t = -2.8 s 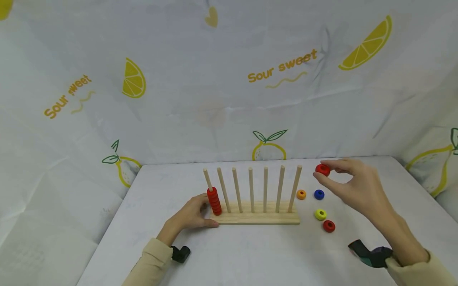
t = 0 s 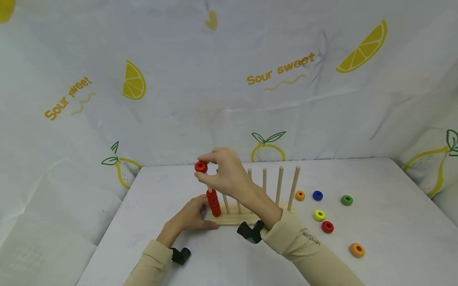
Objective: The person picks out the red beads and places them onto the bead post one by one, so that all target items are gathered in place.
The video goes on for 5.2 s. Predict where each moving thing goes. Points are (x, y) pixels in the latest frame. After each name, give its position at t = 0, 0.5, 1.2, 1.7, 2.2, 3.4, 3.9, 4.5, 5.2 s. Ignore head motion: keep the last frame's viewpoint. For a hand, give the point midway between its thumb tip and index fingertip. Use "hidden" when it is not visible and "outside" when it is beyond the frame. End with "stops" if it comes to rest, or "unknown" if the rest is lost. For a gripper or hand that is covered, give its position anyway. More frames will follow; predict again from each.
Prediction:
red wooden bead: (201, 167) (204, 170) (209, 189) stops
red wooden bead: (328, 227) (328, 227) (328, 227) (328, 227) (328, 227) (328, 227) (328, 227) (329, 224) (328, 205)
right hand: (202, 169) (205, 171) (212, 177) (227, 191) (259, 207) (326, 222) (330, 228) (331, 227) (331, 208)

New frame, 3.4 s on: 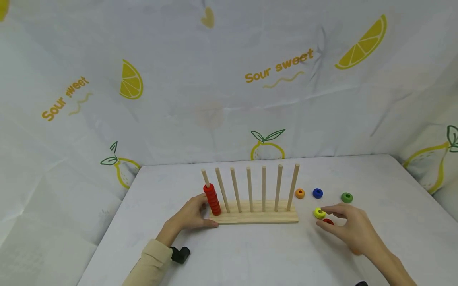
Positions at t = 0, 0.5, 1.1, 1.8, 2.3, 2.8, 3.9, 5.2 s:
red wooden bead: (328, 222) (328, 222) (328, 223) (327, 204) (326, 194) (325, 183) (301, 154) (235, 155)
right hand: (326, 220) (330, 226) (331, 225) (331, 206) (330, 196) (329, 184) (305, 156) (237, 156)

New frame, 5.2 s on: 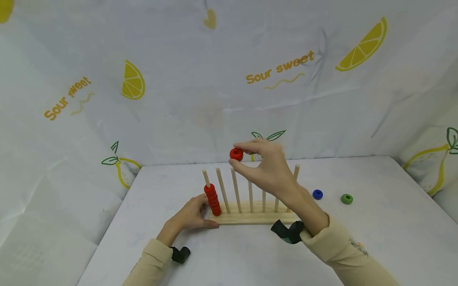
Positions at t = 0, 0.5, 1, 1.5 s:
red wooden bead: (236, 155) (209, 163) (204, 168) (204, 171)
right hand: (238, 156) (210, 164) (205, 169) (204, 171)

